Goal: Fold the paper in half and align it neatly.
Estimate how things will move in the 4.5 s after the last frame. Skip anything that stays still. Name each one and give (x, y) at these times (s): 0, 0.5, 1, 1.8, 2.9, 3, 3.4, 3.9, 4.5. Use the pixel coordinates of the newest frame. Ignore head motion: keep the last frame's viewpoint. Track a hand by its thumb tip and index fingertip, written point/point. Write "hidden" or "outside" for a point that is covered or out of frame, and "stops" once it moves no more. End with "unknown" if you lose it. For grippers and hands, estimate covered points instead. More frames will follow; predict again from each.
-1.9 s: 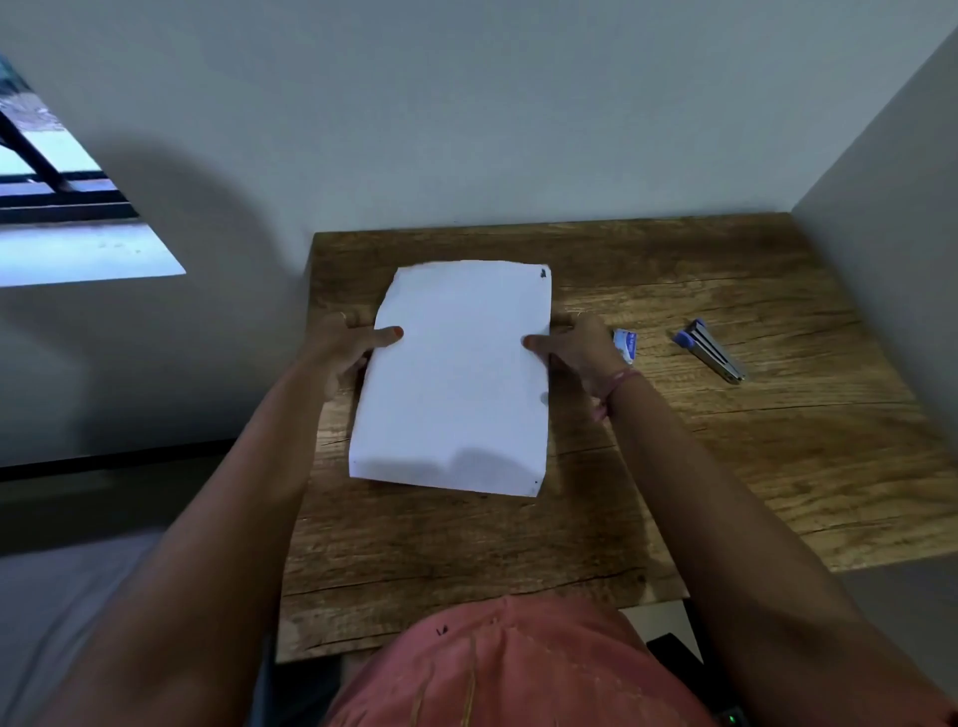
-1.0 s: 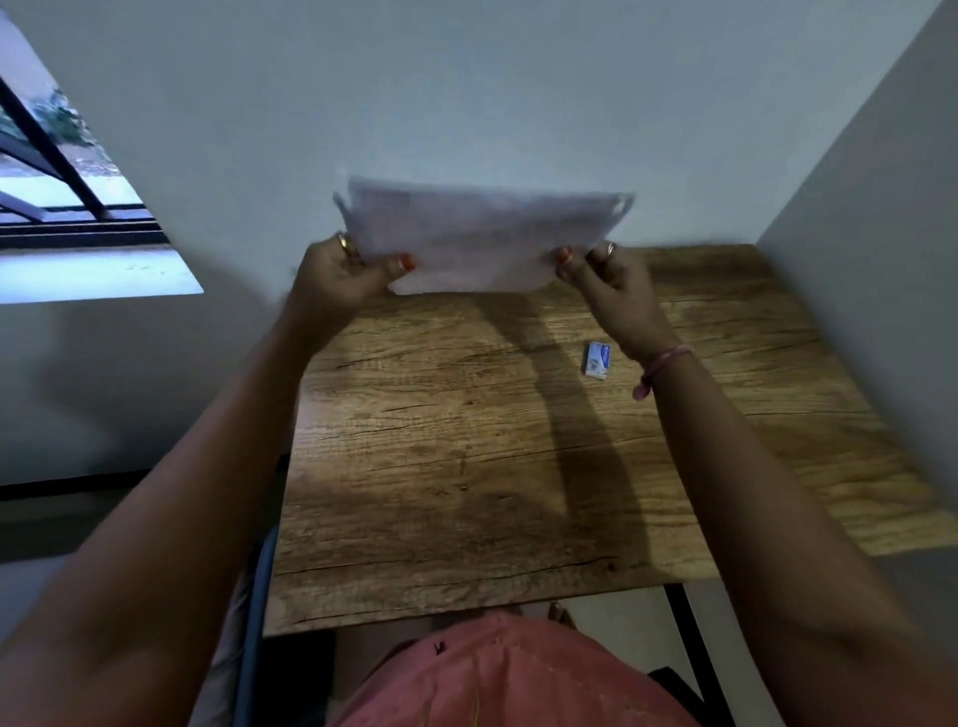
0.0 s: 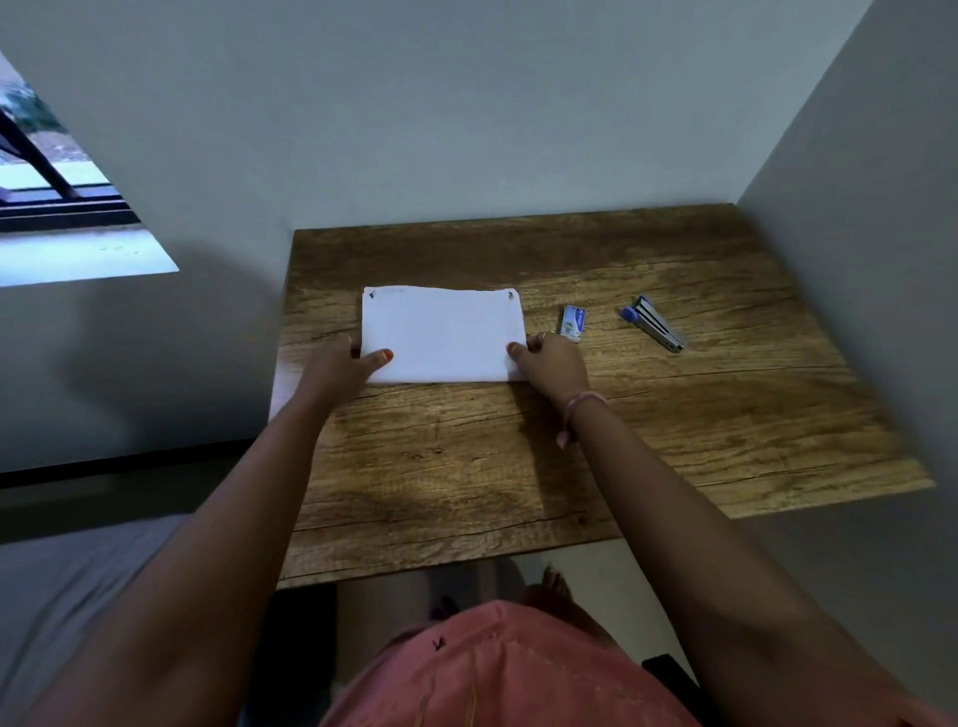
left hand: (389, 349)/(369, 348) (388, 352)/(367, 355) (389, 351)/(372, 364) (391, 352)/(366, 367) (390, 372)/(451, 339) (390, 373)/(453, 342) (409, 386)/(458, 343) (413, 397)/(457, 341) (398, 394)/(432, 342)
right hand: (512, 343)/(519, 361) (514, 348)/(520, 364) (513, 346)/(520, 359) (518, 350)/(536, 330) (540, 348)/(530, 328) (542, 347)/(529, 330) (481, 367)/(472, 341) (473, 402)/(463, 371) (526, 354)/(551, 361)

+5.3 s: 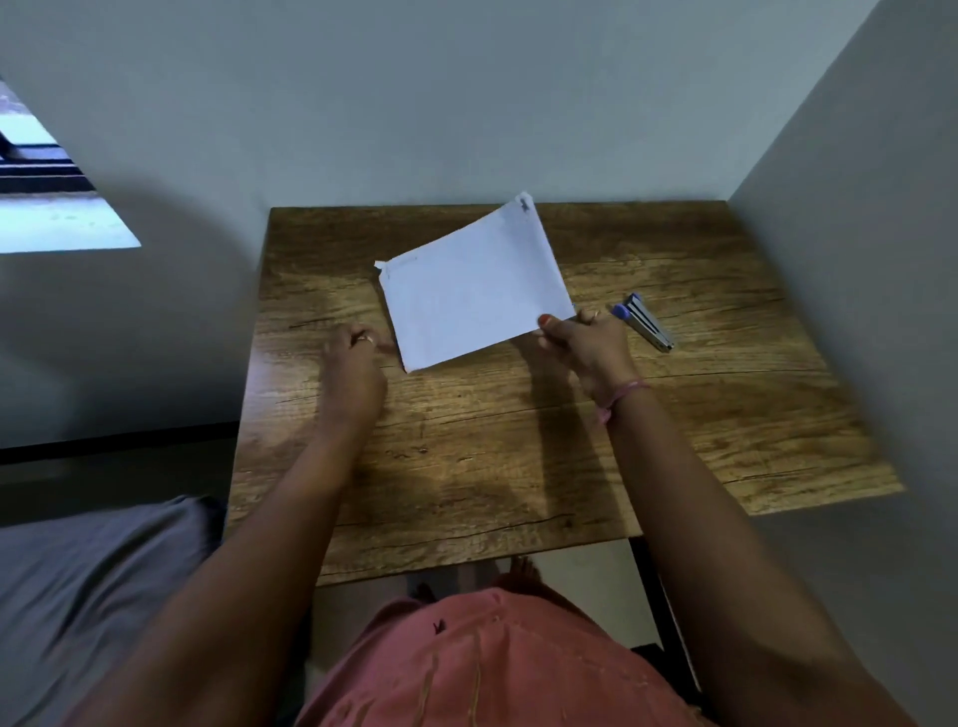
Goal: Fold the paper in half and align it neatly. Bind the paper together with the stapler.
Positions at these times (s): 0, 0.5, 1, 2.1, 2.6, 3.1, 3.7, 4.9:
white paper sheets: (473, 288) (531, 236) (550, 202) (566, 210) (584, 214) (593, 212) (603, 226) (579, 225)
blue and silver stapler: (645, 322) (645, 322) (645, 322) (660, 323) (615, 329) (609, 321) (593, 326) (574, 314)
left hand: (364, 355)/(380, 338) (504, 304)/(501, 271) (533, 302)/(530, 240) (558, 293)/(548, 236) (576, 289)/(575, 235) (571, 297)/(586, 231) (570, 310)/(591, 241) (580, 289)/(576, 282)
right hand: (539, 322)/(562, 316) (608, 271)/(626, 277) (639, 286)/(643, 278) (640, 313)/(630, 296) (633, 290)/(590, 296) (621, 291)/(588, 292) (596, 299)/(570, 302) (560, 291)/(564, 300)

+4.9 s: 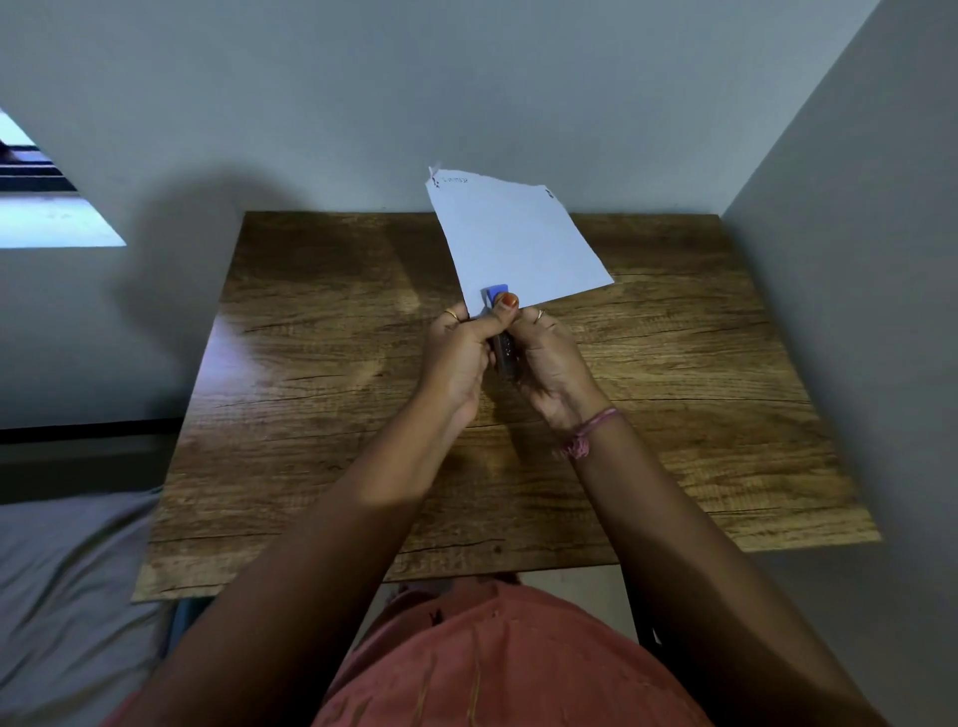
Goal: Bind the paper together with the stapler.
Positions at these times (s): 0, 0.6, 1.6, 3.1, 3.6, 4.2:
white paper sheets: (512, 241) (514, 243) (528, 235) (552, 240) (552, 233) (545, 224)
blue and silver stapler: (503, 333) (507, 339) (513, 338) (536, 353) (526, 347) (526, 342)
left hand: (514, 307)/(507, 300) (496, 289)/(508, 299) (530, 302)/(519, 292) (506, 290)/(523, 274) (549, 337)/(530, 306) (533, 315)/(517, 291)
right hand: (495, 308)/(494, 318) (500, 302)/(496, 316) (501, 291)/(481, 299) (540, 314)/(517, 318) (523, 311)/(505, 315) (513, 304)/(495, 308)

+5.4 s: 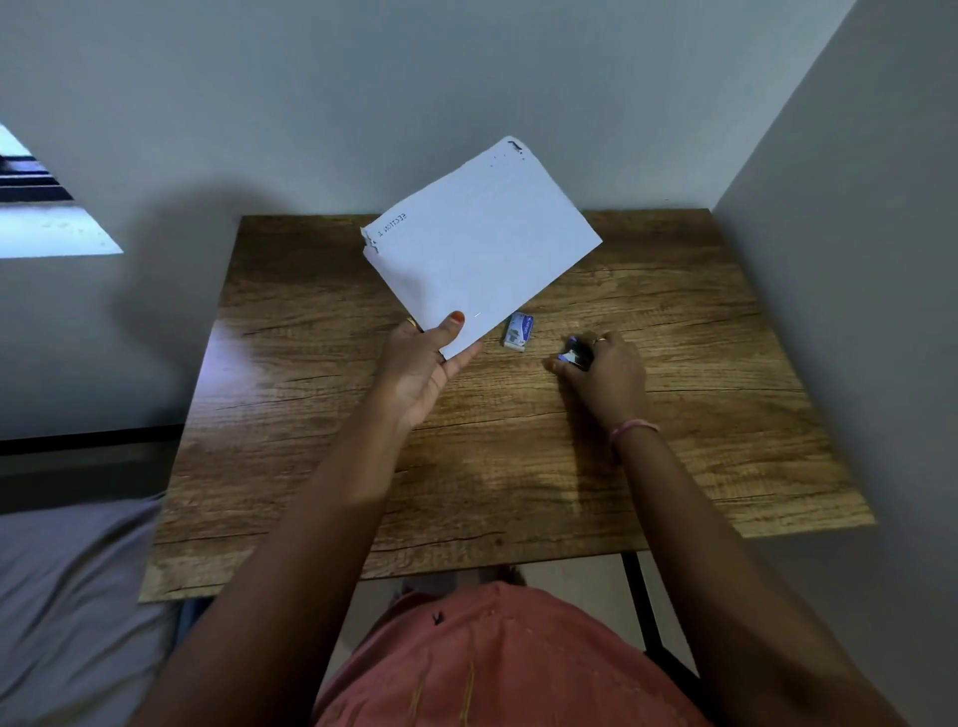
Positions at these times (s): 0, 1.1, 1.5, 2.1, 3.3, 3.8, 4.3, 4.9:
white paper sheets: (479, 246) (501, 299) (499, 335) (503, 271) (523, 252) (519, 249) (532, 251) (548, 253)
left hand: (465, 320)/(457, 305) (441, 298)/(447, 287) (435, 305)/(453, 292) (478, 338)/(493, 331) (530, 318)/(524, 309) (505, 311)/(507, 307) (499, 321)/(500, 316) (498, 322)/(498, 308)
right hand: (547, 360)/(573, 343) (553, 320)/(540, 302) (565, 323)/(550, 309) (586, 270)/(565, 263) (600, 271)/(574, 246) (590, 284)/(579, 259) (590, 307)/(577, 284) (581, 322)/(573, 308)

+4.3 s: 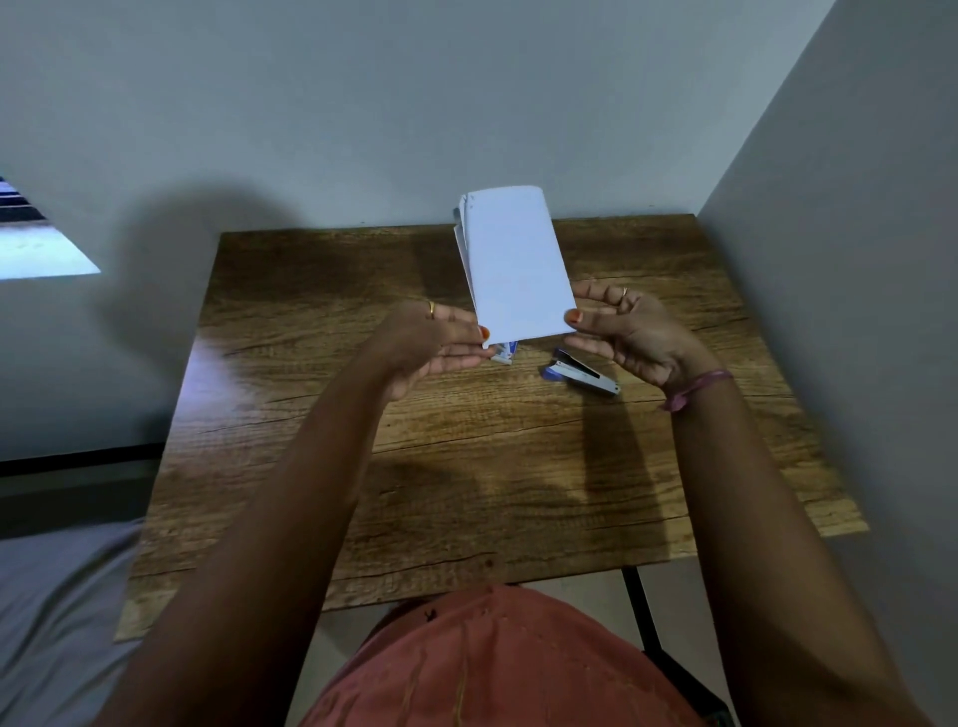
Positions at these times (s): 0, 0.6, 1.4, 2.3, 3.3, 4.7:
white paper sheets: (515, 265) (530, 266) (587, 222) (547, 220) (561, 225) (557, 235)
blue and silver stapler: (582, 373) (582, 373) (582, 373) (582, 373) (582, 373) (567, 334)
left hand: (483, 337)/(485, 331) (481, 338)/(482, 324) (477, 304)/(484, 303) (508, 316)/(512, 318) (510, 299)/(475, 266) (524, 312)/(512, 251)
right hand: (575, 321)/(562, 297) (567, 335)/(559, 321) (544, 310)/(554, 311) (616, 250)/(616, 249) (521, 295)/(536, 311) (573, 311)/(547, 320)

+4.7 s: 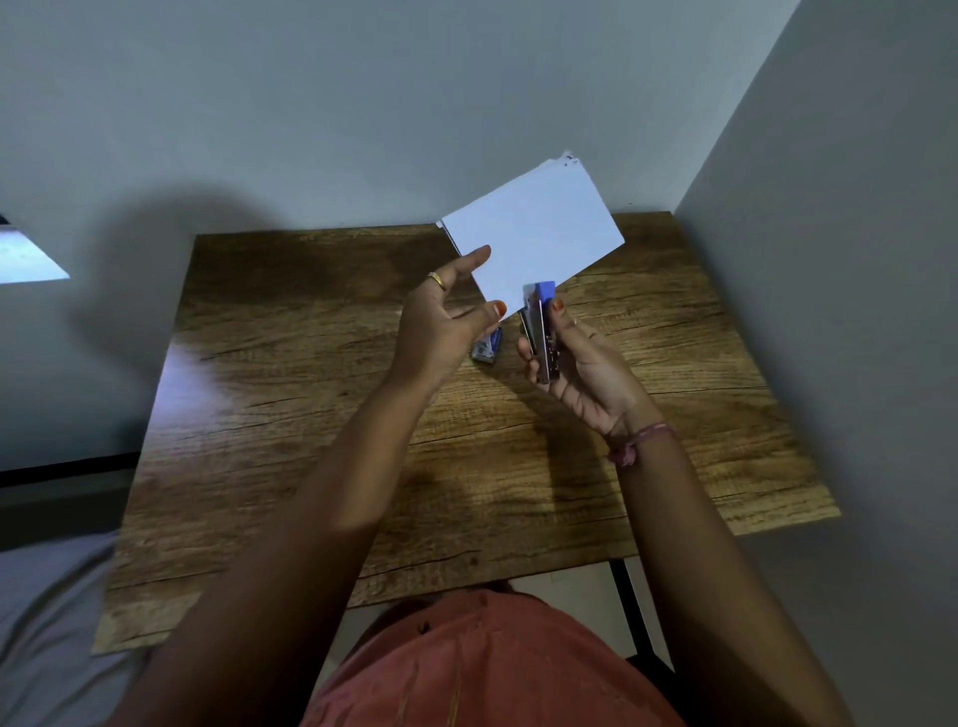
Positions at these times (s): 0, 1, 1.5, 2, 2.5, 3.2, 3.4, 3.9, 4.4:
white paper sheets: (533, 234) (541, 238) (523, 228) (522, 229) (513, 230) (515, 235) (515, 231) (500, 230) (496, 247)
blue and silver stapler: (540, 331) (540, 330) (522, 326) (521, 323) (531, 305) (540, 314) (540, 314) (530, 318) (524, 330)
left hand: (502, 310)/(488, 250) (510, 294)/(454, 257) (536, 297)/(523, 293) (508, 286)/(506, 279) (476, 271)/(485, 257) (473, 270)/(485, 257) (504, 283)/(489, 282) (543, 294)/(541, 289) (532, 300)/(539, 298)
right hand: (550, 309)/(525, 319) (537, 293)/(522, 310) (515, 298)/(499, 302) (512, 290)/(496, 306) (536, 274)/(517, 288) (544, 280)/(530, 291) (543, 277)/(525, 290) (524, 283)/(508, 290) (515, 296)/(507, 306)

